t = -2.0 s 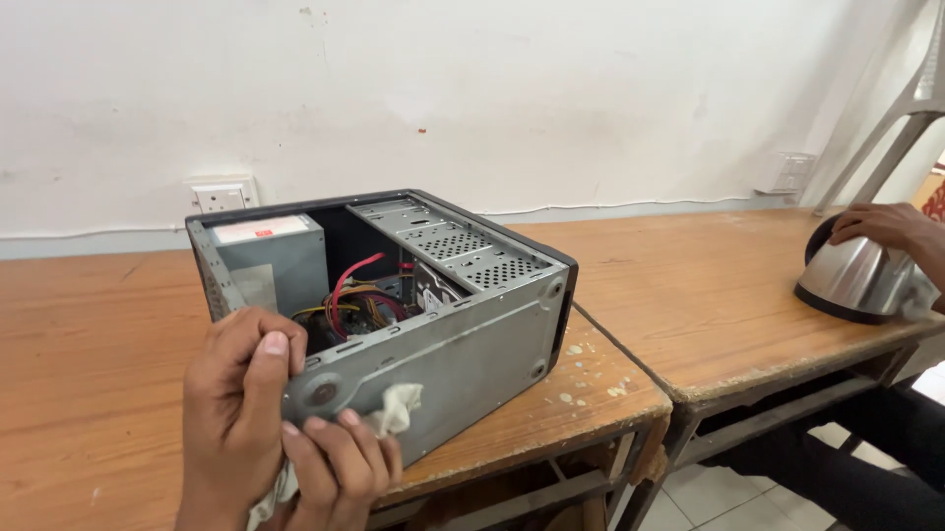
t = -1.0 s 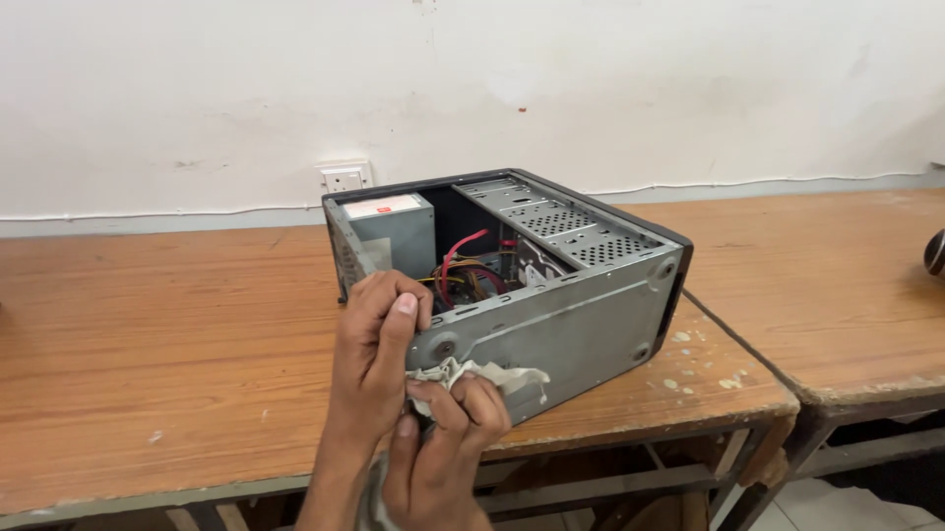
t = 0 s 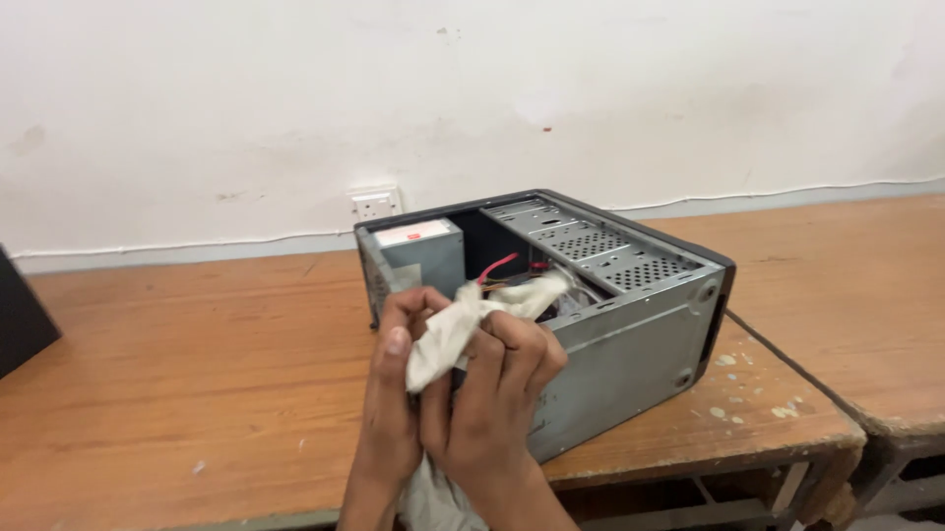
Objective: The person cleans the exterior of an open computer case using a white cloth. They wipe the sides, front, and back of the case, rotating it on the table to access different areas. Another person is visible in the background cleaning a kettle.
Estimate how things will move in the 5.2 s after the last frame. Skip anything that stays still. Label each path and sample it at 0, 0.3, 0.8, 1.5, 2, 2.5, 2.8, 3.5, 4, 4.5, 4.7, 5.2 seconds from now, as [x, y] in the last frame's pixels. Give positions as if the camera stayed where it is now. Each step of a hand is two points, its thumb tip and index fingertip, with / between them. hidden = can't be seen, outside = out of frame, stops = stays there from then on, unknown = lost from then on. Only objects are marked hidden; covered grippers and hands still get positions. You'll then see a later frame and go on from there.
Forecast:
open grey computer case: [543, 310] [531, 322] [523, 310] [532, 325] [536, 323] [534, 302] [518, 314] [546, 308] [533, 321] [532, 326] [525, 322] [524, 321]
white cloth: [461, 327] [472, 466] [685, 362] [638, 448] [636, 323] [458, 354] [480, 356] [508, 356] [623, 350] [693, 271] [694, 280] [709, 302]
left hand: [393, 332]/[440, 310] [397, 331]/[437, 315] [400, 331]/[438, 323] [407, 336]/[444, 340] [408, 334]/[446, 335] [397, 333]/[436, 329] [386, 335]/[411, 295] [415, 334]/[439, 304] [430, 347]/[446, 318] [433, 352]/[444, 326] [433, 346]/[446, 327] [439, 348]/[454, 340]
right hand: [434, 380]/[468, 336] [450, 439]/[470, 422] [809, 291]/[753, 321] [641, 485]/[676, 385] [610, 340]/[661, 296] [426, 402]/[475, 315] [446, 386]/[474, 316] [478, 397]/[523, 327] [587, 359]/[636, 312] [657, 275]/[688, 229] [713, 235]/[759, 186] [738, 280]/[733, 260]

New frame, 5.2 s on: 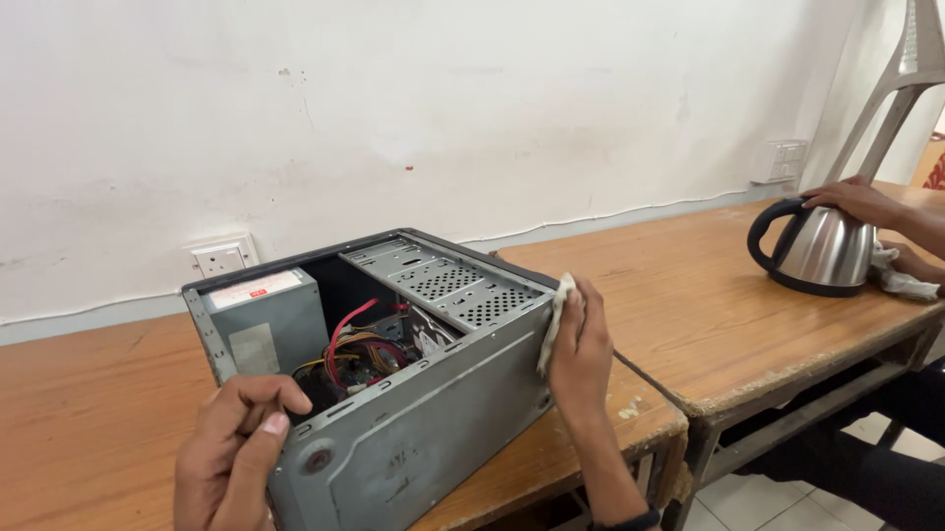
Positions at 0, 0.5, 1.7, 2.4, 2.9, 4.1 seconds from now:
open grey computer case: [376, 372] [385, 369] [363, 358] [378, 385] [358, 383] [357, 373]
white cloth: [557, 322] [574, 362] [404, 462] [470, 424] [453, 390] outside
left hand: [275, 423]/[295, 409] [272, 423]/[289, 410] [239, 406]/[271, 398] [259, 417]/[286, 412] [247, 417]/[274, 411] [144, 410]/[262, 419]
right hand: [577, 299]/[573, 279] [573, 322]/[594, 303] [467, 434]/[500, 407] [465, 404]/[531, 368] [433, 395]/[482, 332] outside/[282, 485]

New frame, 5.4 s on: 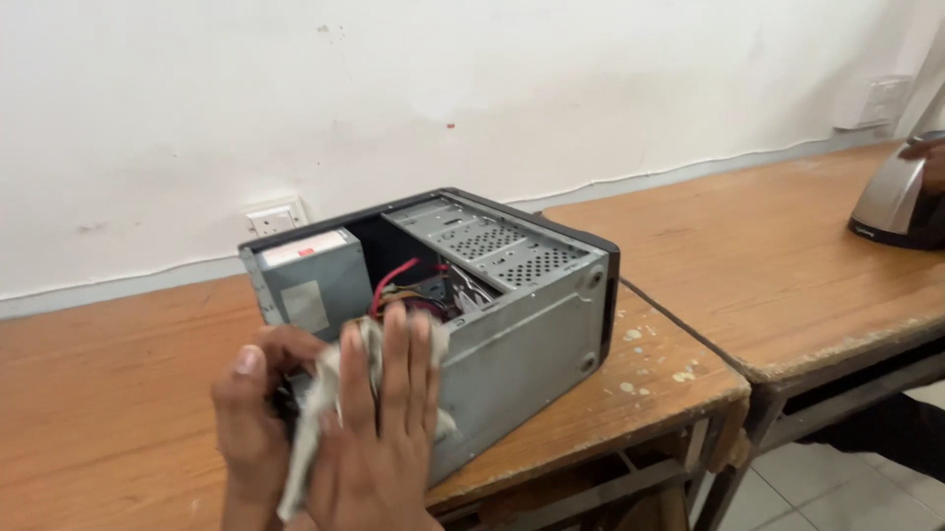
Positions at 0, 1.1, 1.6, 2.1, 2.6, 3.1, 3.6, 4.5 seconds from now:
open grey computer case: [436, 324] [439, 320] [431, 330] [410, 324] [376, 325] [405, 339] [376, 335] [420, 315]
white cloth: [347, 386] [609, 264] [567, 350] [509, 376] [414, 418] [408, 445] [558, 284] [442, 380]
left hand: [242, 354]/[314, 364] [310, 352]/[342, 362] [310, 356]/[341, 365] [307, 361]/[338, 366] [336, 358]/[366, 361] [318, 292]/[325, 341] [355, 270]/[362, 336] [238, 333]/[278, 335]
right hand: [334, 415]/[362, 339] [622, 255]/[662, 216] [580, 314]/[627, 305] unknown

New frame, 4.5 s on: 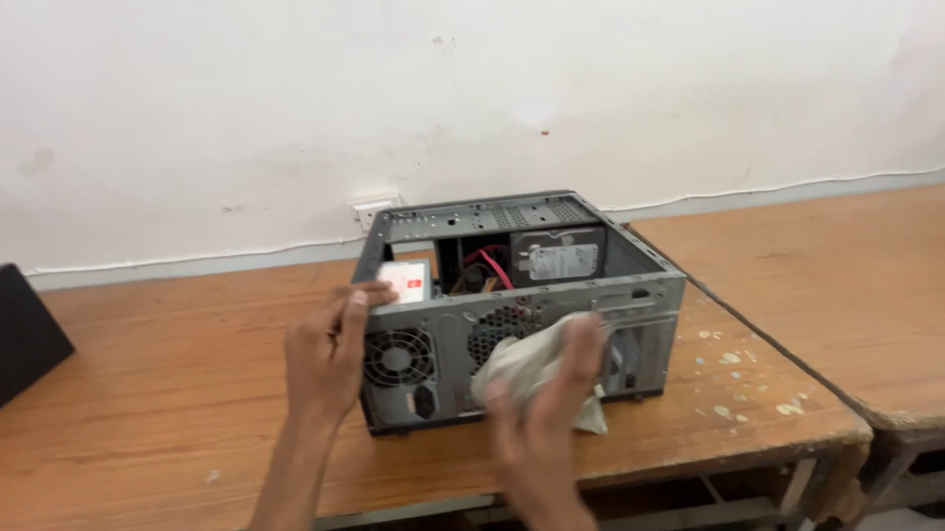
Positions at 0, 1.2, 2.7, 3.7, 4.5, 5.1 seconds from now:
open grey computer case: [517, 307] [516, 325] [516, 335] [510, 339] [513, 338] [512, 328]
white cloth: [534, 369] [434, 421] [443, 458] [620, 412] [445, 451] [410, 454]
left hand: [361, 296]/[390, 305] [423, 285]/[423, 279] [424, 288]/[421, 282] [423, 295]/[420, 285] [431, 292]/[426, 286] [431, 287]/[417, 270]
right hand: [513, 375]/[589, 322] [393, 468]/[376, 400] [402, 496]/[382, 463] [613, 403]/[644, 384] [467, 469]/[466, 418] [403, 434]/[435, 399]

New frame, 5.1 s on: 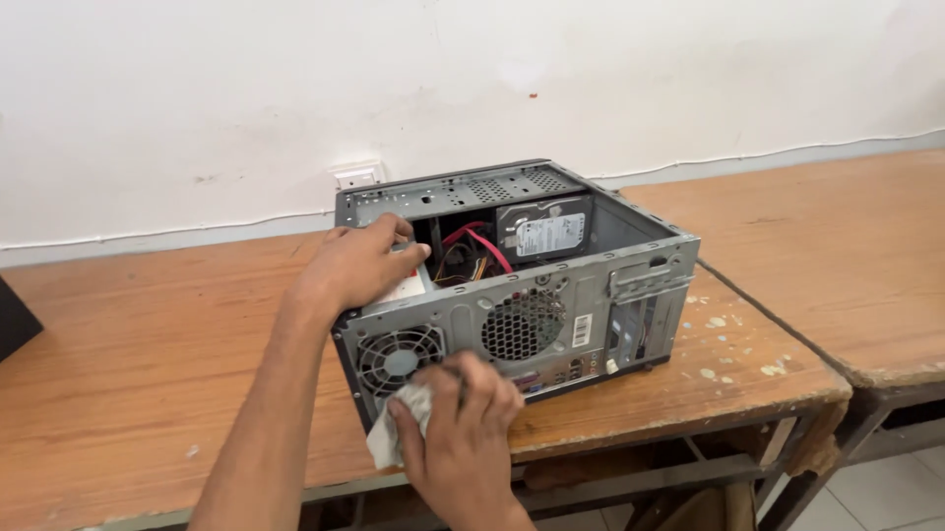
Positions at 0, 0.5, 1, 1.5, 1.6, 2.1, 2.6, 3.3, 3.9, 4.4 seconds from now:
open grey computer case: [506, 289] [504, 295] [496, 298] [491, 302] [494, 300] [501, 294] [501, 290] [491, 295] [493, 301] [494, 305]
white cloth: [406, 420] [577, 454] [687, 317] [633, 358] [613, 362] [601, 325] [527, 270] [609, 248] [700, 311] [639, 365]
left hand: [420, 248]/[404, 231] [413, 236]/[415, 232] [413, 235]/[421, 231] [412, 239]/[421, 235] [411, 240]/[422, 235] [411, 234]/[417, 228] [399, 245]/[412, 237] [407, 250]/[430, 254] stops
right hand: [398, 401]/[430, 364] [581, 442]/[590, 406] [647, 355]/[702, 301] [614, 367]/[659, 332] [598, 377]/[630, 342] [606, 366]/[587, 309] [435, 294]/[413, 243] [558, 286]/[532, 270] [707, 323]/[718, 282] [639, 353]/[662, 360]

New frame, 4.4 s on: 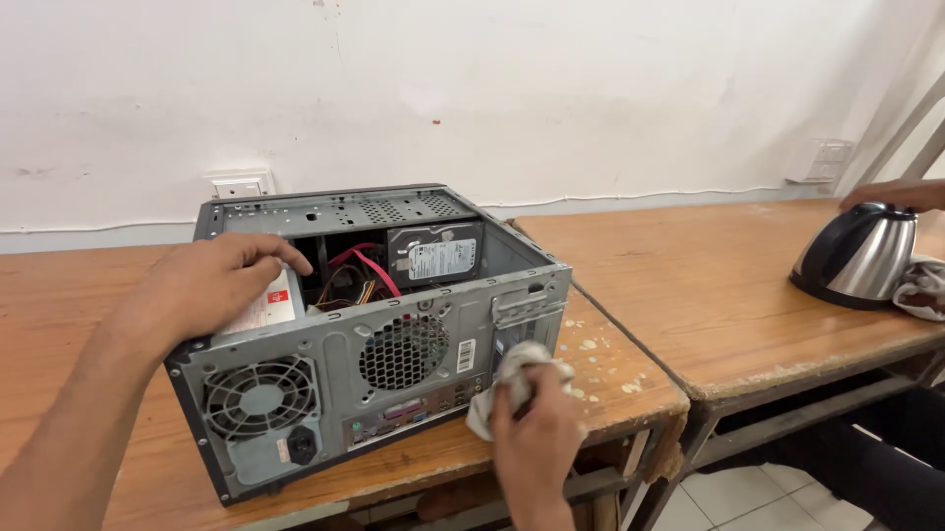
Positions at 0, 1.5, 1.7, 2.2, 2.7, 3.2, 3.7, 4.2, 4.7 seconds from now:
white cloth: [514, 383] [547, 441] [515, 444] [492, 450] [511, 439] [512, 454] [502, 473] [507, 444] [464, 380]
left hand: [277, 263]/[297, 268] [270, 261]/[298, 264] [266, 262]/[298, 265] [264, 264]/[298, 265] [263, 261]/[296, 263] [269, 273]/[303, 283] [274, 277]/[304, 289] [270, 279]/[302, 290] [260, 277]/[292, 287]
right hand: [514, 371]/[535, 377] [660, 354]/[655, 362] [596, 321]/[601, 334] [551, 345]/[557, 310] [561, 339]/[557, 312] [555, 340]/[538, 310] [481, 402]/[456, 368] [552, 384]/[565, 339] [499, 389]/[494, 337]

